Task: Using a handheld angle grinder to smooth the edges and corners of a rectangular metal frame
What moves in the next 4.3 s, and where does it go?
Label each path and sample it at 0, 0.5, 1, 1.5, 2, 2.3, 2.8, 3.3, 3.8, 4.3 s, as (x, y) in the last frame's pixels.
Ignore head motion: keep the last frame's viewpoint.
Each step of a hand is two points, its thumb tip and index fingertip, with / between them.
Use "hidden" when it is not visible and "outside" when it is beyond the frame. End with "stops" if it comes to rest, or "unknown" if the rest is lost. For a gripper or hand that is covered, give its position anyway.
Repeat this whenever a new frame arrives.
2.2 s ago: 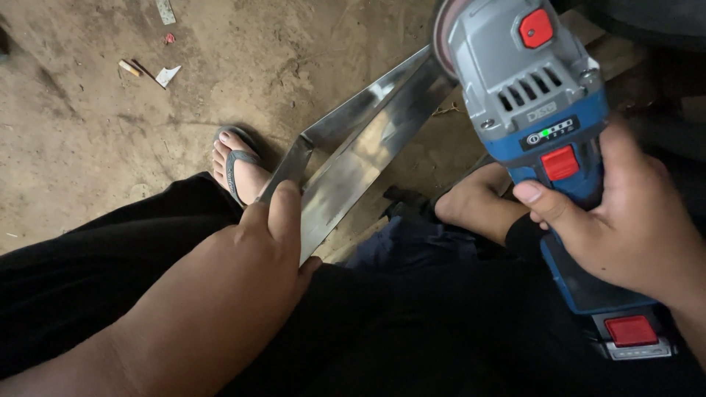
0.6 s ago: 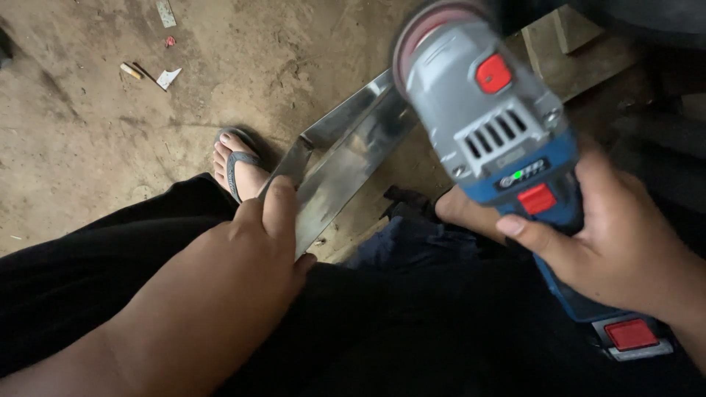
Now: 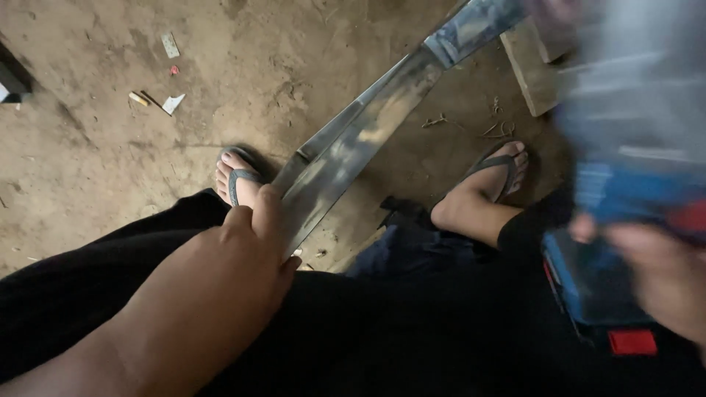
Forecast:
blue and grey cordless angle grinder: (634, 182) (649, 349) outside outside outside (680, 153) (567, 139) (524, 154) (540, 165) (553, 145)
shiny steel frame: (381, 116) (393, 97) (388, 107) stops
left hand: (293, 265)/(266, 191) (317, 257)/(280, 177) (357, 286)/(351, 204) outside/(574, 303) outside (699, 358)/(665, 201) (651, 278)/(630, 192) (606, 262)/(601, 196) (410, 146)/(417, 174) (460, 339)/(451, 337)
right hand: (613, 230)/(581, 231) outside outside outside outside (590, 184)/(619, 112) (519, 182)/(573, 116) (492, 192)/(545, 135) (503, 206)/(560, 137) (508, 187)/(579, 142)

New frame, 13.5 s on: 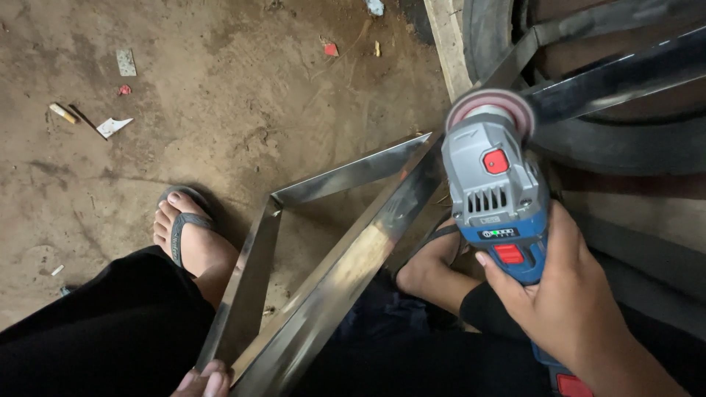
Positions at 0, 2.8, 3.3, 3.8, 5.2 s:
blue and grey cordless angle grinder: (505, 240) (517, 224) (525, 224) (527, 225) (664, 246)
shiny steel frame: (403, 198) hidden hidden (404, 191) (448, 173)
right hand: (485, 268)/(536, 198) (488, 257)/(526, 175) (495, 258)/(526, 184) (494, 259)/(527, 210) (676, 330)/(596, 308)

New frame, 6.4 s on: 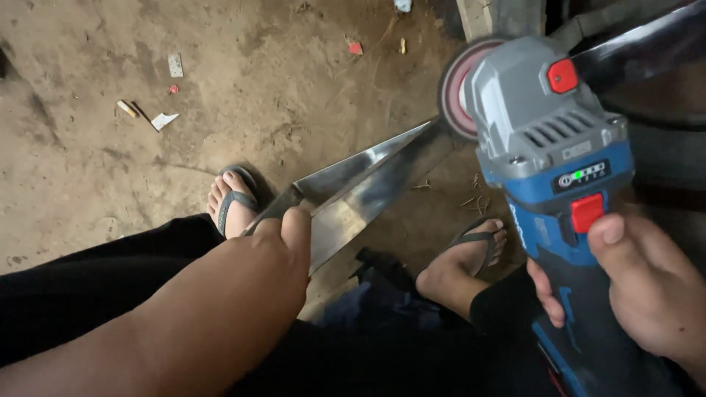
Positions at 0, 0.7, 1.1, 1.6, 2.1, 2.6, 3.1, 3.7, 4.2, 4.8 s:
blue and grey cordless angle grinder: (568, 204) (535, 222) (516, 238) (520, 229) (524, 218) (508, 246) (497, 257) (502, 245) (520, 221) (507, 238)
shiny steel frame: (403, 165) (397, 173) (382, 185) (387, 178) (393, 174) (374, 191) (362, 199) (372, 191) (390, 179) (377, 189)
left hand: (249, 277)/(269, 284) (240, 281)/(280, 269) (243, 279)/(281, 270) (244, 277)/(272, 270) (245, 271)/(269, 274) (245, 272)/(271, 276) (246, 271)/(269, 272) (249, 273)/(249, 285) (246, 269)/(258, 282) (243, 269)/(259, 280)
right hand: (599, 211)/(536, 268) (555, 232)/(504, 233) (536, 258)/(498, 258) (540, 247)/(502, 247) (542, 236)/(503, 236) (526, 259)/(490, 257) (524, 273)/(491, 270) (524, 263)/(488, 259) (535, 234)/(493, 231) (530, 252)/(491, 250)

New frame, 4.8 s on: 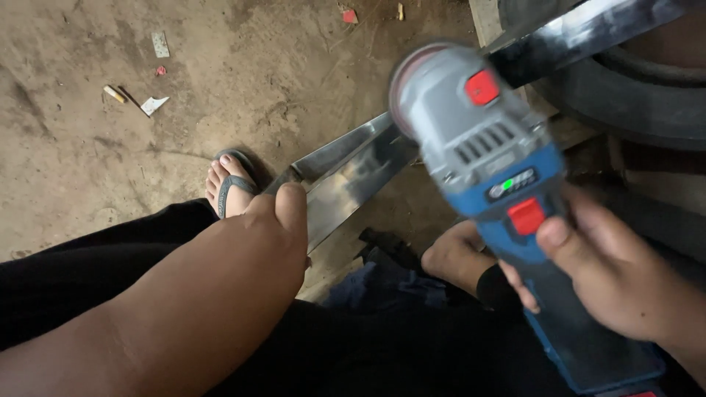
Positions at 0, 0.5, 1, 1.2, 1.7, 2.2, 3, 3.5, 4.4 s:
blue and grey cordless angle grinder: (516, 210) (502, 239) (527, 197) (515, 219) (534, 208) (551, 229) (528, 226) (503, 249) (516, 231)
shiny steel frame: (375, 163) (357, 178) (386, 148) (376, 158) (387, 151) (394, 146) (389, 156) (369, 175) (381, 162)
left hand: (238, 253)/(255, 264) (235, 260)/(272, 255) (238, 253)/(264, 253) (239, 248)/(259, 247) (254, 248)/(281, 220) (292, 225)/(300, 230) (286, 234)/(295, 233) (287, 238)/(304, 229) (289, 235)/(299, 226)
right hand: (541, 223)/(498, 223) (531, 255)/(494, 251) (547, 212)/(503, 212) (540, 237)/(496, 230) (559, 229)/(516, 227) (567, 250)/(523, 246) (541, 243)/(512, 235) (514, 268)/(491, 244) (552, 250)/(498, 236)

